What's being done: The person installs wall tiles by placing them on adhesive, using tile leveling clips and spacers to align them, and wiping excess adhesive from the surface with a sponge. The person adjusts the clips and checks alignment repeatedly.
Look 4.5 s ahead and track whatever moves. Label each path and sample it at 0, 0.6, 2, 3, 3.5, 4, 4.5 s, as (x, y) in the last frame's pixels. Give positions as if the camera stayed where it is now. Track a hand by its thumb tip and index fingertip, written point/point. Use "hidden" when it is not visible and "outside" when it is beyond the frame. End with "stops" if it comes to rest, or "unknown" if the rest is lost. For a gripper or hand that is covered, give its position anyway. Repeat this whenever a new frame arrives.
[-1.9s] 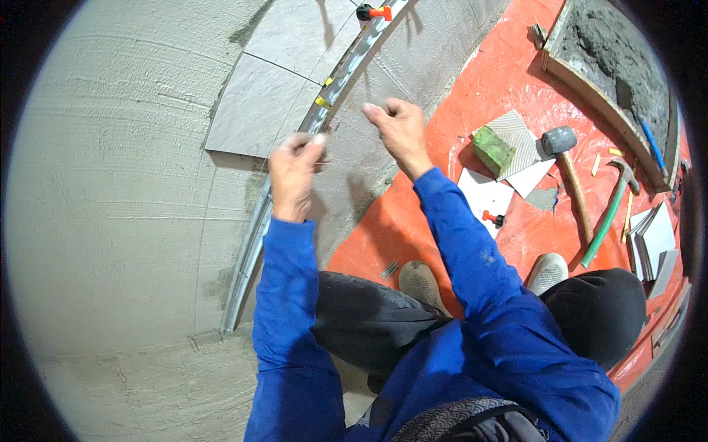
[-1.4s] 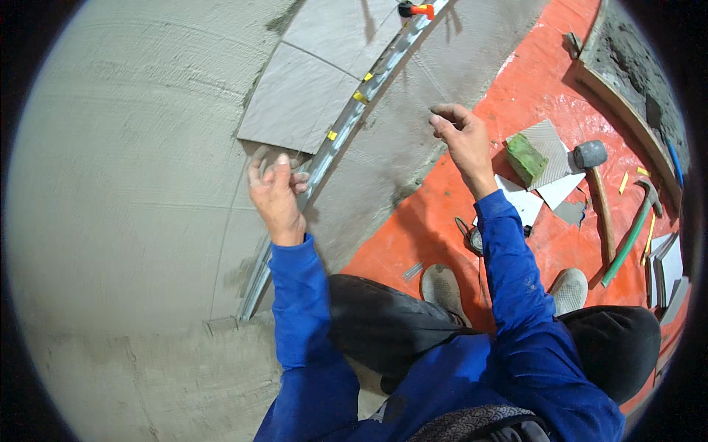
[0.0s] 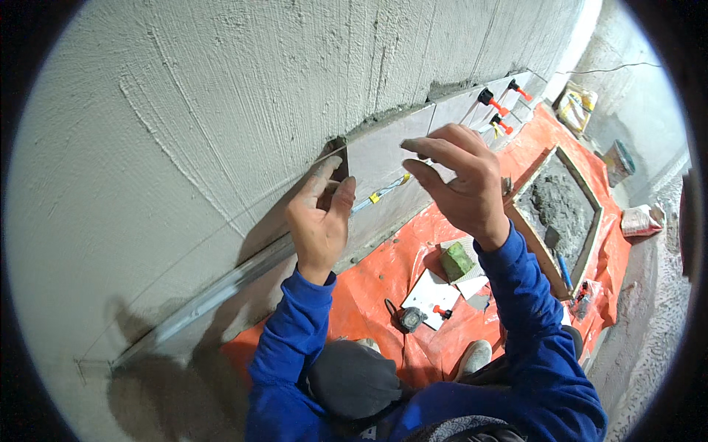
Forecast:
green sponge: (456, 261) (456, 261) (457, 232) (470, 222) (496, 201) (478, 203) (478, 210)
left hand: (350, 182)/(338, 163) (352, 200)/(348, 188) (416, 212)/(421, 227) (474, 221)/(493, 215) (462, 207)/(471, 202) (456, 201)/(469, 197) (467, 217)/(466, 213)
right hand: (412, 166)/(413, 147) (398, 194)/(405, 185) (457, 244)/(472, 212) (467, 231)/(471, 206) (517, 183)/(492, 181) (471, 217)/(501, 180) (480, 229)/(486, 204)

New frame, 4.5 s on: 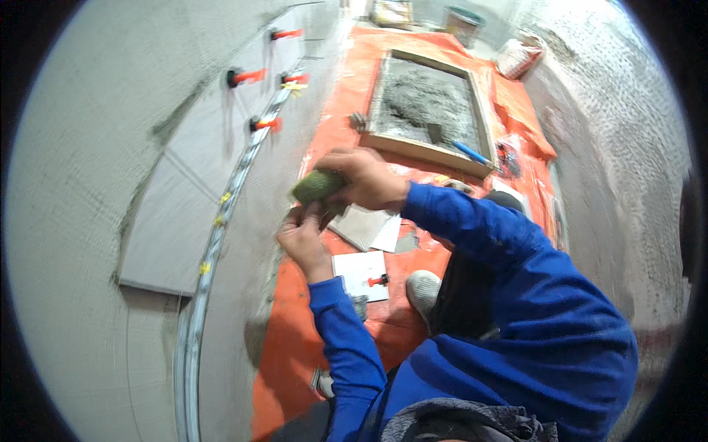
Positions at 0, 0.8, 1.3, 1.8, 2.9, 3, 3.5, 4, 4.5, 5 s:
green sponge: (317, 186) (237, 167) (109, 281) (88, 213) (290, 196) (278, 198) (107, 270) (102, 241) (234, 31) (96, 377)
left hand: (312, 201)/(311, 196) (241, 222)/(244, 211) (208, 253)/(214, 236) (223, 237)/(229, 225) (263, 207)/(262, 194) (257, 211)/(258, 195) (258, 212)/(257, 196) (269, 200)/(262, 194) (269, 211)/(275, 197) (284, 203)/(287, 189)
right hand: (333, 202)/(319, 175) (273, 189)/(242, 124) (164, 253)/(112, 245) (156, 187)/(96, 164) (320, 159)/(314, 147) (294, 220)/(286, 148) (171, 236)/(113, 242) (165, 216)/(122, 226) (256, 48)/(226, 23) (157, 352)/(120, 377)

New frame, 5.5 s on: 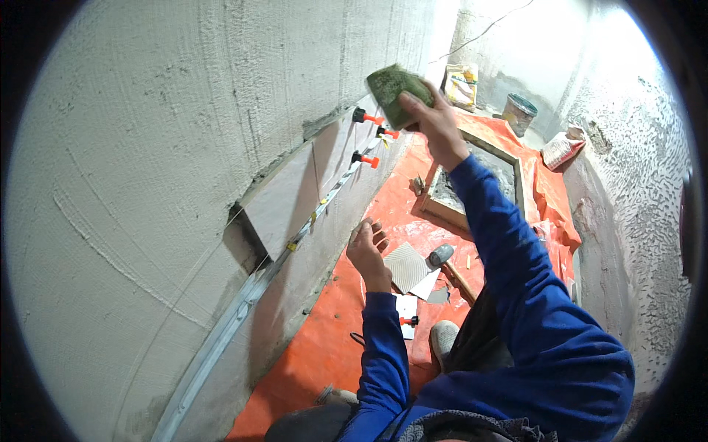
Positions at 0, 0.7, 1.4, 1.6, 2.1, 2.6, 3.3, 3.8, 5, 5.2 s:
green sponge: (398, 95) (359, 135) (358, 161) (315, 190) (354, 151) (363, 156) (361, 158) (263, 220) (343, 190) (325, 171)
left hand: (366, 225)/(370, 219) (382, 233)/(387, 229) (405, 272)/(408, 269) (409, 276)/(414, 276) (412, 276)/(415, 274) (382, 266)/(385, 265) (195, 273)/(176, 240) (164, 249)/(153, 231) (168, 260)/(159, 245) (174, 259)/(165, 244)
right hand: (401, 98)/(405, 79) (366, 136)/(364, 130) (369, 167)/(359, 157) (318, 213)/(319, 182) (355, 153)/(350, 144) (407, 172)/(358, 139) (365, 170)/(364, 155) (268, 248)/(281, 190) (339, 216)/(355, 183) (325, 207)/(342, 166)

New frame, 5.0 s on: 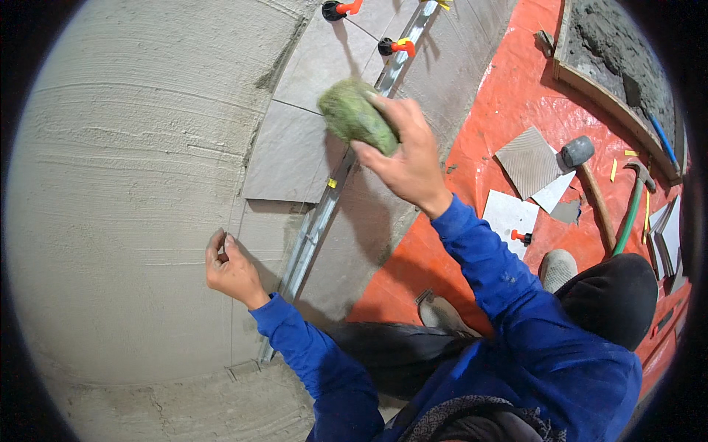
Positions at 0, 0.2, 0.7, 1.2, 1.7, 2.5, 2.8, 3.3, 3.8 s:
green sponge: (356, 116) (311, 115) (423, 100) (390, 123) (345, 152) (312, 249) (361, 136) (357, 187) (374, 102)
left hand: (227, 239)/(219, 231) (229, 237)/(221, 229) (285, 239)/(279, 230) (294, 236)/(290, 225) (264, 237)/(259, 228) (265, 233)/(259, 223) (266, 233)/(260, 222) (278, 238)/(273, 226) (302, 242)/(299, 232)
right hand: (361, 149)/(371, 100) (336, 148)/(326, 100) (422, 112)/(436, 94) (387, 139)/(402, 109) (336, 185)/(360, 137) (318, 259)/(324, 224) (347, 167)/(368, 133) (373, 197)/(365, 164) (368, 123)/(400, 84)

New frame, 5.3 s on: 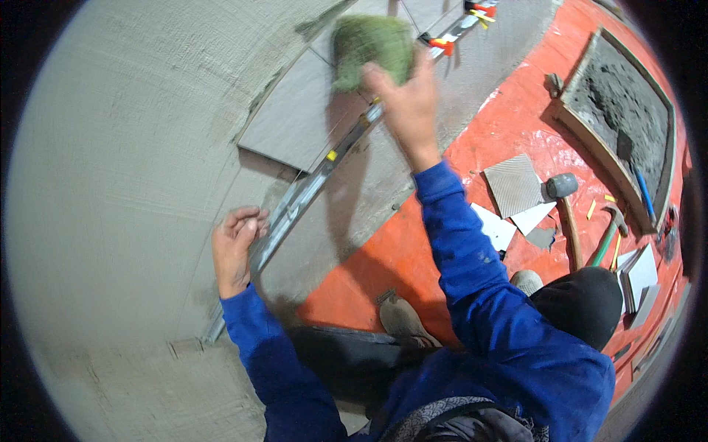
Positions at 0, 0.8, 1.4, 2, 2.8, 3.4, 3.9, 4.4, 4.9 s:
green sponge: (372, 52) (403, 37) (296, 193) (333, 160) (366, 173) (370, 213) (405, 182) (491, 163) (508, 171)
left hand: (254, 222)/(254, 211) (247, 214)/(246, 205) (238, 209)/(234, 199) (292, 193)/(307, 178) (355, 206)/(370, 199) (353, 233)/(350, 235) (356, 220)/(362, 222) (365, 234)/(370, 244) (389, 237)/(390, 236)
right hand: (362, 77)/(389, 53) (394, 44)/(423, 33) (322, 206)/(311, 154) (363, 188)/(359, 106) (376, 177)/(386, 143) (377, 226)/(365, 177) (403, 182)/(410, 160) (489, 156)/(502, 160) (504, 167)/(530, 154)

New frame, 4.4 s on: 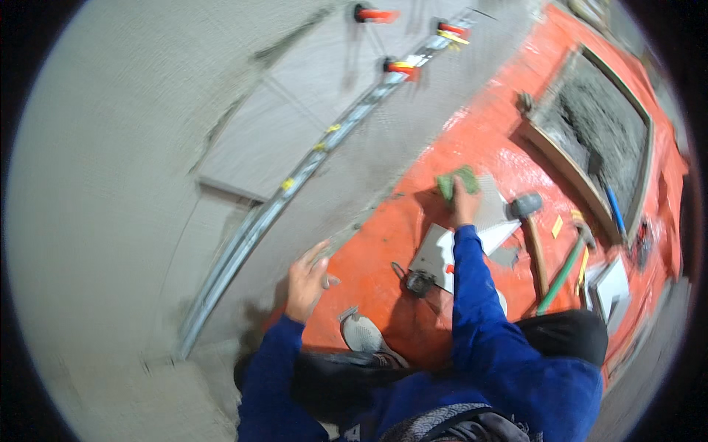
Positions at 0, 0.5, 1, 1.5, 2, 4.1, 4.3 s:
green sponge: (456, 183) (472, 192) (460, 201) stops
left hand: (324, 258)/(329, 267) (346, 262)/(348, 261) (429, 181)/(442, 188) (384, 160)/(394, 158) (392, 177)/(407, 171) (374, 167)/(383, 166) (374, 164)/(382, 161)
right hand: (454, 177)/(467, 180) (468, 188)/(496, 175) (394, 163)/(394, 153) (349, 251)/(337, 231) (260, 251)/(254, 237) (377, 143)/(396, 105) (376, 143)/(394, 100)

